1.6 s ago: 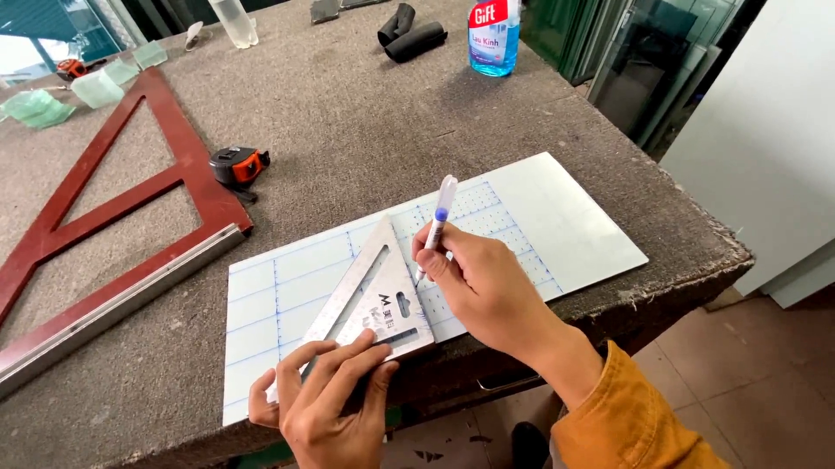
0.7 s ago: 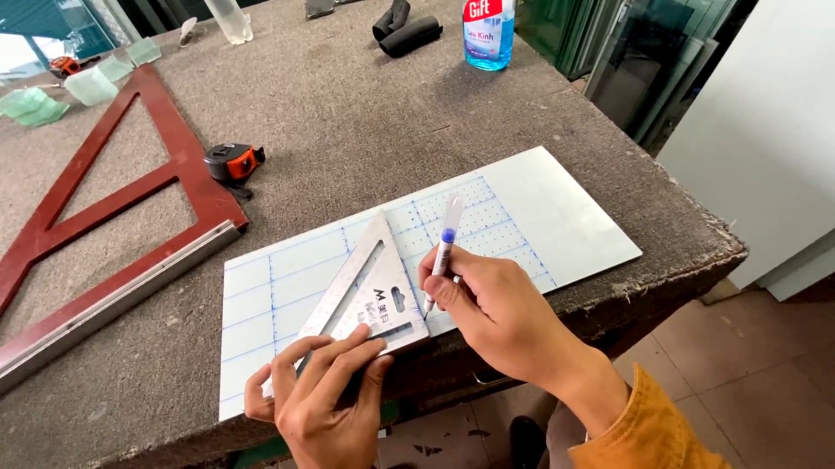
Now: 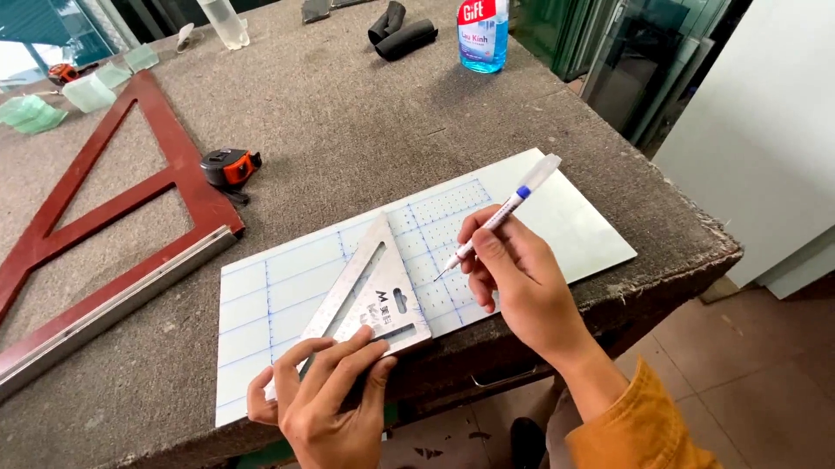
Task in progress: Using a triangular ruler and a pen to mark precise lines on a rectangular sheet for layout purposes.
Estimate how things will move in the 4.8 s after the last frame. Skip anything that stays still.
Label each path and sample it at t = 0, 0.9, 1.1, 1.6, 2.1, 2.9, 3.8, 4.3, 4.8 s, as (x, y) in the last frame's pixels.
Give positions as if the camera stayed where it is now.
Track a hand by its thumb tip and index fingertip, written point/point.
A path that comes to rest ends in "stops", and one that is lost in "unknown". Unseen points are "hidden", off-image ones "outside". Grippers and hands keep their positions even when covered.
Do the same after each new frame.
white and blue pen: (498, 216) (495, 224) (493, 225) (449, 206) (426, 211) (439, 249) (451, 263) (507, 217) (514, 220)
right hand: (477, 232)/(463, 247) (472, 241)/(459, 256) (472, 242)/(459, 256) (434, 221)/(427, 237) (412, 229)/(409, 245) (423, 266)/(425, 284) (434, 284)/(441, 307) (484, 232)/(470, 248) (493, 234)/(476, 249)

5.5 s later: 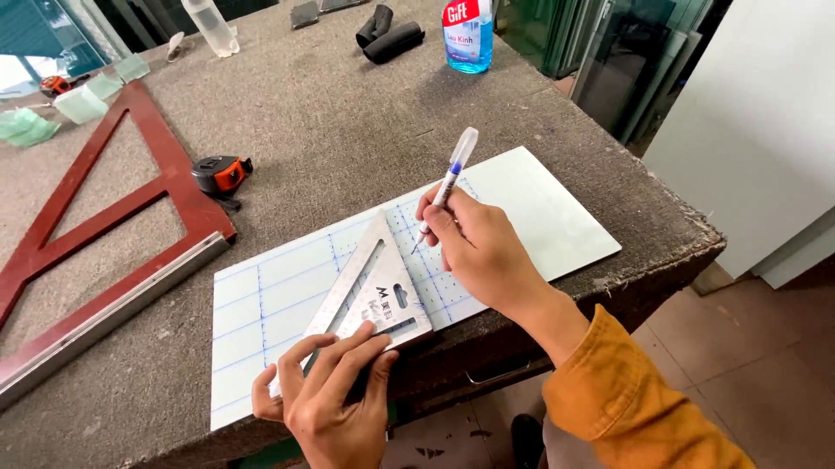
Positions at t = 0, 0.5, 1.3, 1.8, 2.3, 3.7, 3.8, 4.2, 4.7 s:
white and blue pen: (444, 191) (419, 200) (421, 220) (443, 254) (448, 257) (498, 227) (497, 227) (496, 230) (444, 201)
right hand: (431, 207)/(423, 225) (407, 217)/(407, 232) (408, 238)/(412, 255) (428, 274)/(435, 294) (434, 277)/(437, 298) (477, 243)/(464, 260) (478, 244)/(464, 260) (474, 247)/(462, 263) (433, 218)/(425, 233)

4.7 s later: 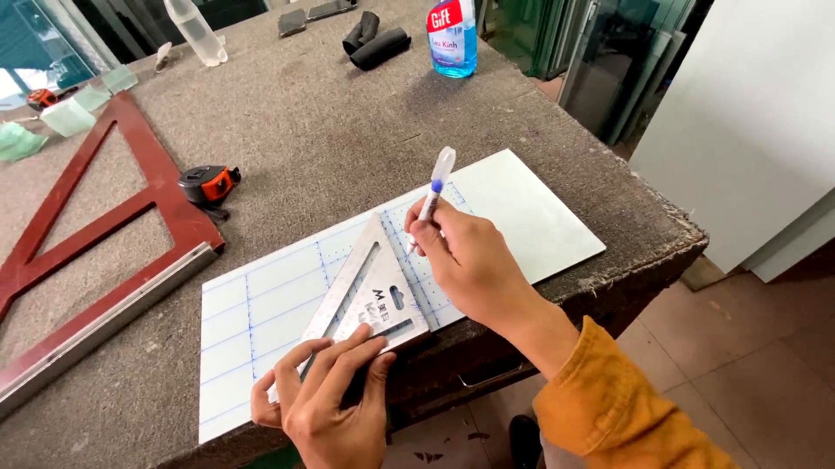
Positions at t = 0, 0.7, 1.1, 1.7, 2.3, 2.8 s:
white and blue pen: (429, 205) (416, 208) (415, 206) (426, 222) (445, 250) (446, 252)
right hand: (418, 221)/(411, 236) (406, 221)/(403, 237) (405, 222)/(402, 236) (413, 240)/(412, 258) (431, 268)/(432, 288) (433, 269)/(433, 290)

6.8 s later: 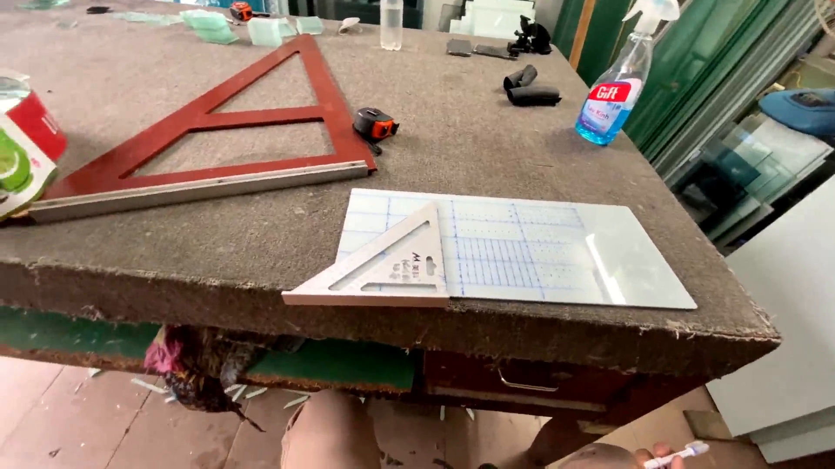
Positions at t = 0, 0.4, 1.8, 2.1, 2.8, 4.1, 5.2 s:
white and blue pen: hidden outside (599, 427) (603, 443) outside outside outside

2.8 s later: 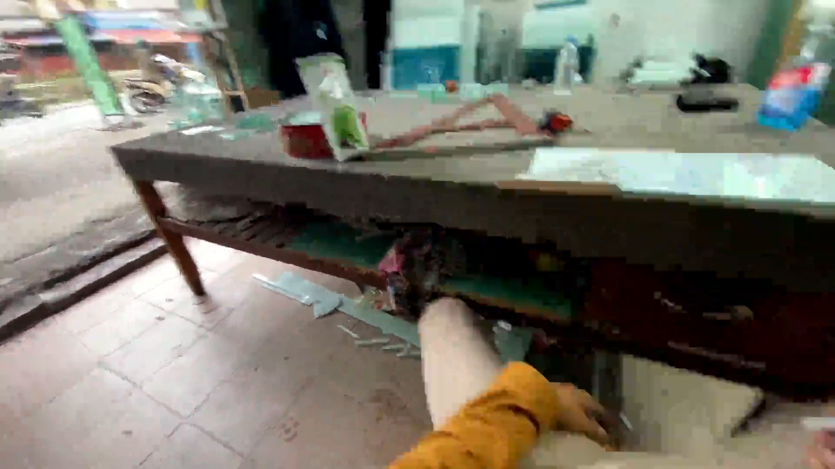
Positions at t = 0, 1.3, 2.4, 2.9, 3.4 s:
white and blue pen: (819, 423) outside outside stops
left hand: (606, 439)/(607, 430) (616, 448)/(617, 446) stops
right hand: (827, 374)/(811, 375) outside outside stops

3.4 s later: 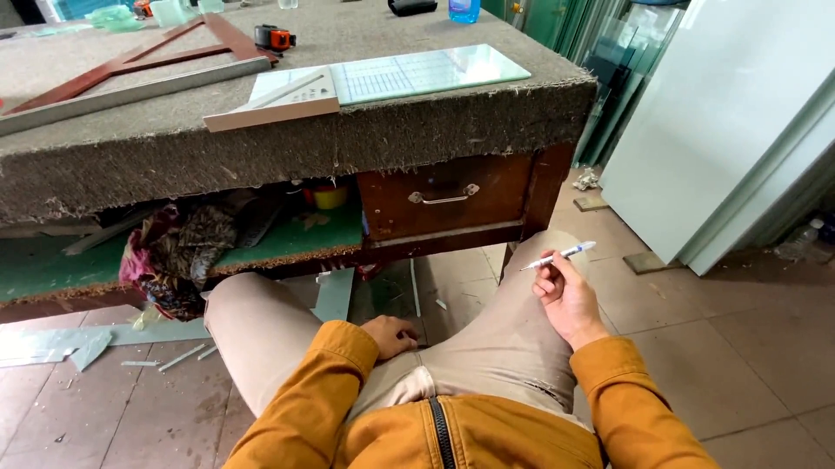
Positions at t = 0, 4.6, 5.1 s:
silver triangular ruler: (295, 95) (380, 90) (379, 93)
left hand: (414, 343)/(416, 339) (379, 57)/(379, 60) (381, 66)/(380, 59)

